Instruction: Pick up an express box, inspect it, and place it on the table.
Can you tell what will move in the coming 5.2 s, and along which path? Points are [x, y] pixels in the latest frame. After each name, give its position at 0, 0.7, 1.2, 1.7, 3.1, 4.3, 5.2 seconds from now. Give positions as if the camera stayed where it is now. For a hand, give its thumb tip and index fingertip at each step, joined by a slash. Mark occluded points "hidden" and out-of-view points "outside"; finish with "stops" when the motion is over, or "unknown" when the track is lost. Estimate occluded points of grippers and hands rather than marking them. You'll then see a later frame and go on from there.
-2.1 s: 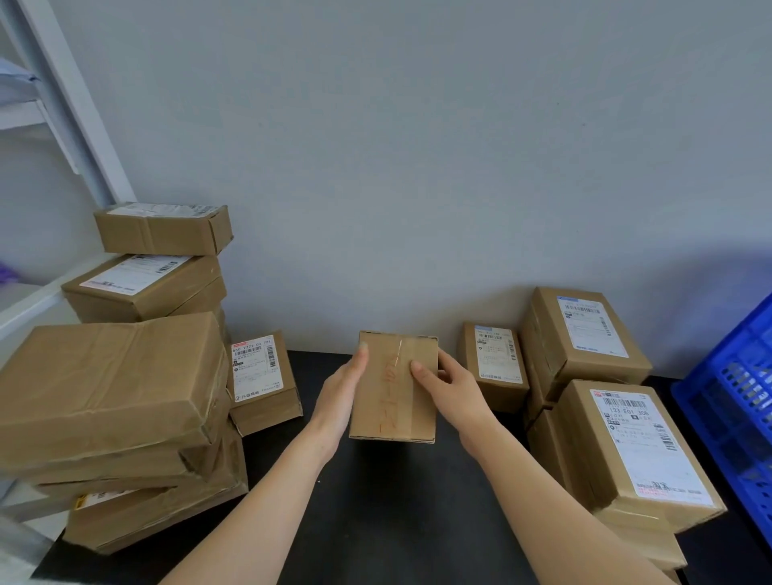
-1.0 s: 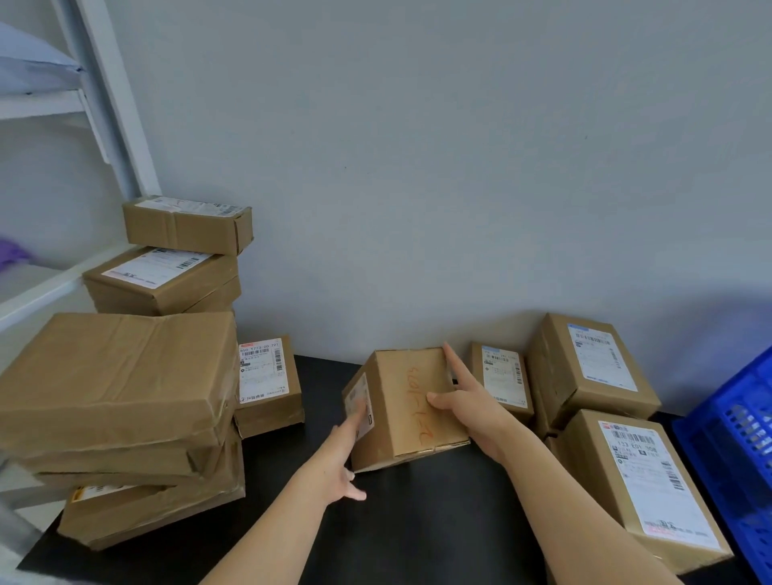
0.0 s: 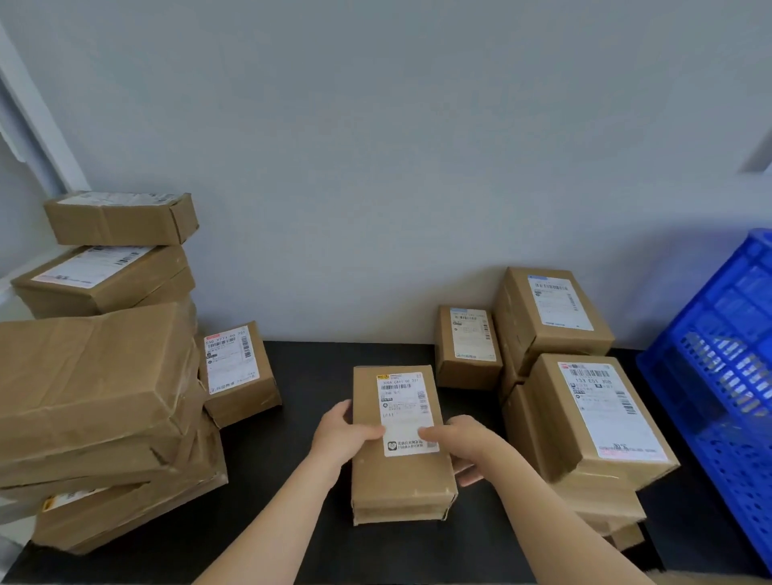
cardboard box with yellow-marked label and red handwriting: [402, 441] [469, 441] [473, 437] [480, 418] stops
small cardboard box with red-marked label: [236, 372] [236, 372] [236, 372] [236, 372] [295, 353] [350, 417] [349, 417]
left hand: [385, 427]/[361, 401] [449, 430]/[432, 397] [433, 408]/[417, 383] [309, 359]/[306, 343] [292, 354]/[258, 334] [338, 394]/[318, 384] [345, 393]/[326, 386]
right hand: [415, 434]/[439, 426] [481, 425]/[481, 404] [471, 396]/[466, 374] [360, 362]/[352, 347] [319, 351]/[322, 344] [362, 398]/[379, 383] [358, 398]/[377, 382]

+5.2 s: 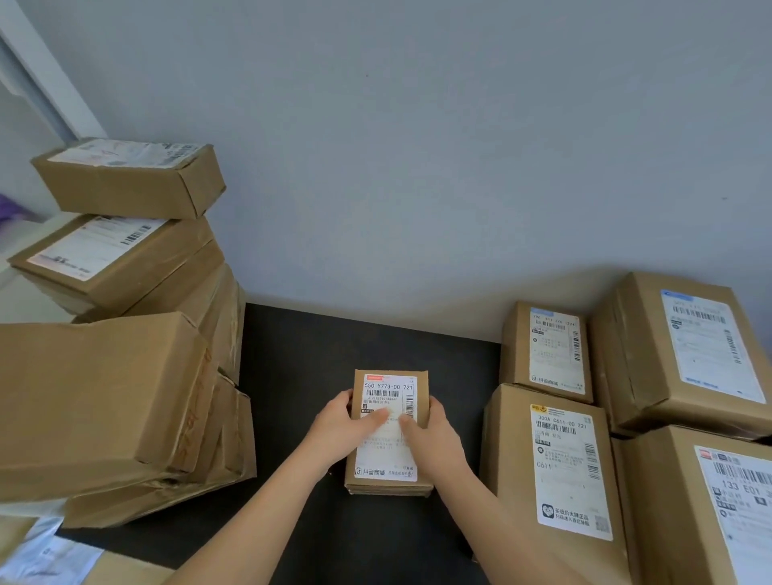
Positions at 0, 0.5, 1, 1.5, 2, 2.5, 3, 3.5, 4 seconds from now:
small cardboard box with red-marked label: [390, 431] [391, 433] [391, 433] [388, 425] [373, 401] [385, 404] stops
left hand: [387, 408]/[367, 388] [385, 410]/[370, 389] [385, 409]/[365, 403] [367, 383]/[367, 393] [347, 361]/[331, 357] [380, 374]/[358, 359] [378, 373]/[356, 358] [376, 373]/[355, 353] [373, 374]/[355, 361]
right hand: [402, 413]/[426, 390] [400, 414]/[425, 393] [400, 413]/[424, 393] [400, 408]/[419, 393] [394, 388]/[415, 372] [388, 373]/[410, 366] [382, 377]/[406, 365] stops

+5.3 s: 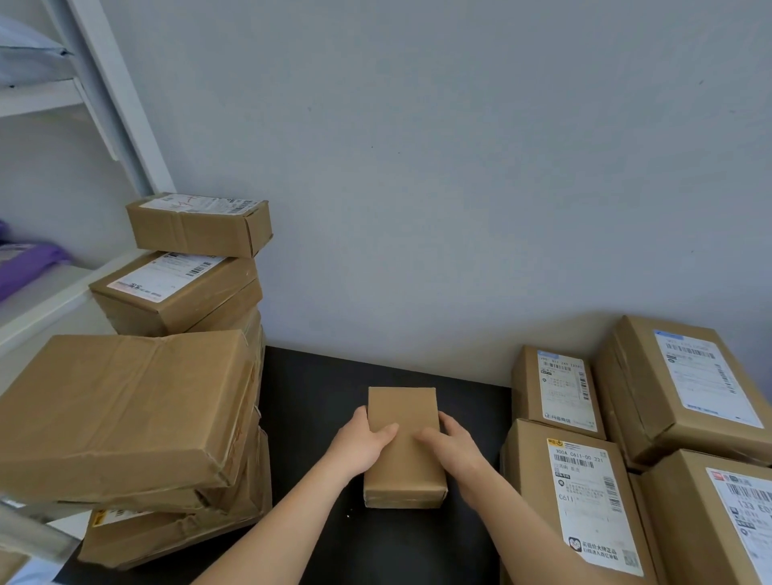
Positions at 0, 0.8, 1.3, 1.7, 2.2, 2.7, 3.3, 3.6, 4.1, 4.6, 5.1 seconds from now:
small cardboard box with red-marked label: [404, 445] [404, 441] [404, 441] [403, 442] [405, 431] [409, 427] [414, 434] [413, 434] [413, 434] [413, 435] [412, 424]
left hand: [397, 419]/[377, 407] [397, 418]/[377, 405] [397, 418]/[379, 404] [398, 416]/[376, 407] [375, 386]/[374, 385] [387, 389]/[371, 383] [407, 404]/[389, 390] [405, 406]/[389, 390] [406, 406]/[387, 388] [406, 407]/[386, 390] [404, 391]/[382, 377]
right hand: [413, 428]/[433, 410] [405, 424]/[431, 408] [406, 424]/[430, 407] [407, 423]/[432, 407] [433, 418]/[446, 400] [431, 402]/[443, 398] [419, 412]/[435, 406] [417, 412]/[431, 406] [418, 414]/[433, 406] [418, 414]/[432, 408] [422, 397]/[431, 403]

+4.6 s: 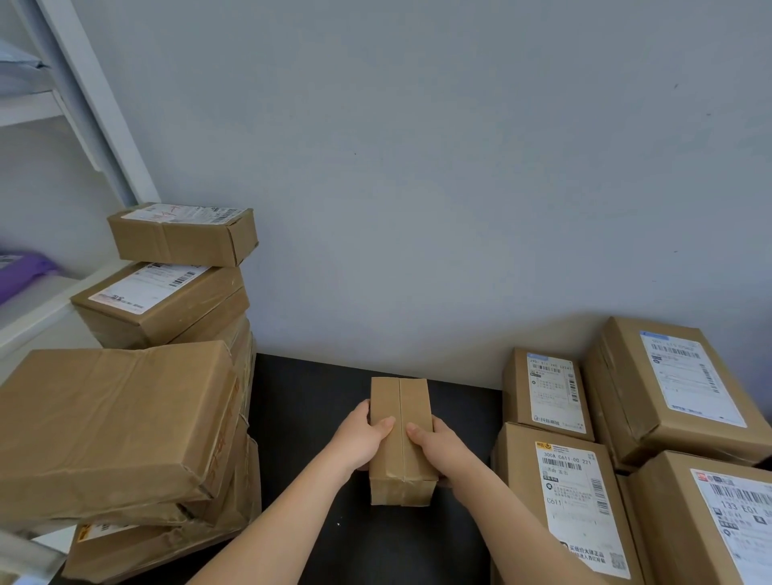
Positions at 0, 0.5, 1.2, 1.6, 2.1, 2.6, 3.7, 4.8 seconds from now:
small cardboard box with red-marked label: [402, 440] [400, 430] [401, 425] [402, 424] [402, 424] [402, 424] [411, 417] [416, 419]
left hand: [394, 413]/[375, 395] [392, 397]/[371, 383] [388, 379]/[364, 377] [398, 389]/[369, 379] [397, 389]/[375, 379] [397, 389]/[374, 379] [371, 357]/[379, 380] [385, 349]/[396, 372]
right hand: [406, 420]/[422, 413] [410, 402]/[420, 408] [421, 388]/[434, 395] [410, 398]/[434, 401] [409, 399]/[431, 403] [410, 399]/[431, 402] [445, 375]/[435, 391] [454, 364]/[449, 382]

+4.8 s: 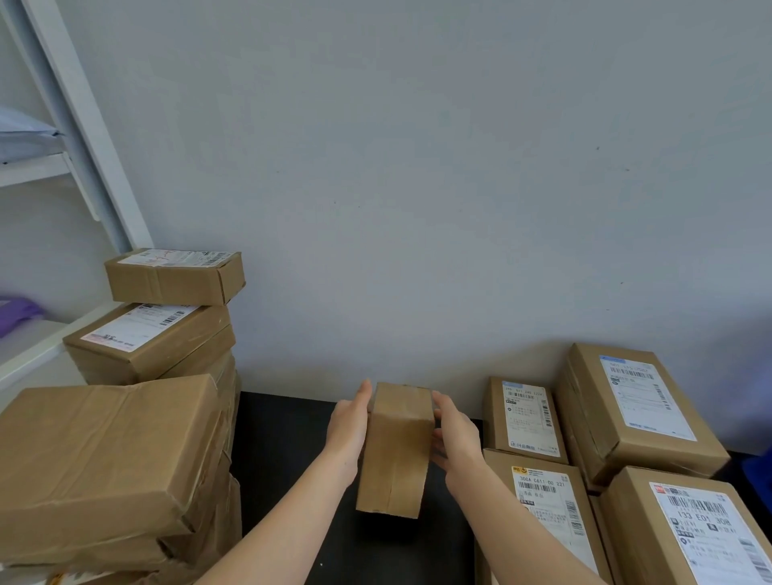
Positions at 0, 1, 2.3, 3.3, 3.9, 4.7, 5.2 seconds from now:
small cardboard box with red-marked label: [397, 449] [397, 451] [386, 451] [380, 459] [396, 429] [468, 391] [522, 389]
left hand: [365, 380]/[376, 403] [391, 418]/[366, 418] [366, 407]/[356, 408] [336, 429]/[330, 424] [344, 421]/[329, 423] [449, 375]/[440, 374] [511, 394]/[505, 370]
right hand: [431, 392]/[428, 411] [404, 427]/[426, 420] [429, 443]/[429, 439] [347, 399]/[381, 370] [390, 389]/[418, 378] [490, 393]/[508, 378] [549, 407]/[572, 384]

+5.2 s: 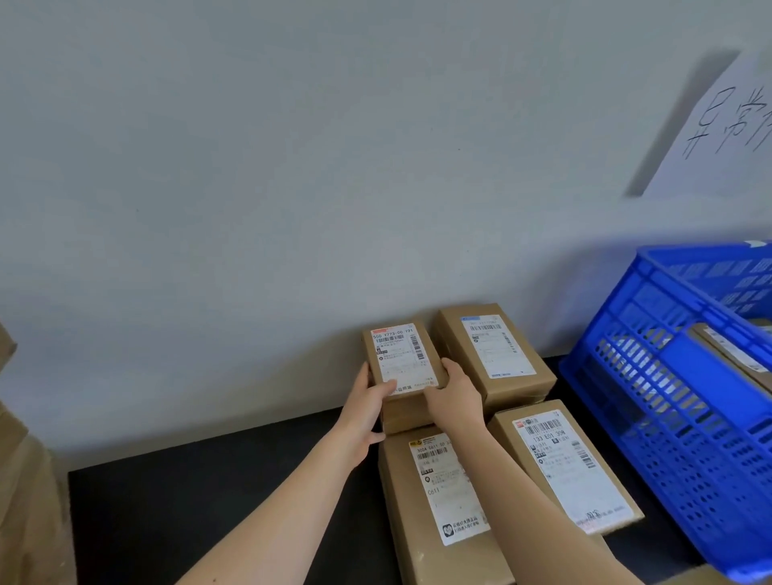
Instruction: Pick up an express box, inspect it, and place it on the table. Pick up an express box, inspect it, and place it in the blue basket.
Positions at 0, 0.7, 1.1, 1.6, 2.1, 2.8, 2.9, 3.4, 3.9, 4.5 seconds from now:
large crumpled taped cardboard box: outside outside outside outside outside outside outside outside [153, 485] [266, 434]
left hand: [396, 382]/[387, 358] [401, 382]/[380, 354] [370, 370]/[368, 350] [288, 376]/[297, 354] [111, 403]/[125, 372] outside outside outside outside [194, 438]/[103, 428]
right hand: [430, 384]/[445, 354] [437, 381]/[428, 357] [412, 375]/[402, 357] [330, 381]/[315, 365] [175, 424]/[146, 414] outside outside/[10, 534] outside/[19, 519] [185, 445]/[191, 452] [290, 428]/[323, 429]

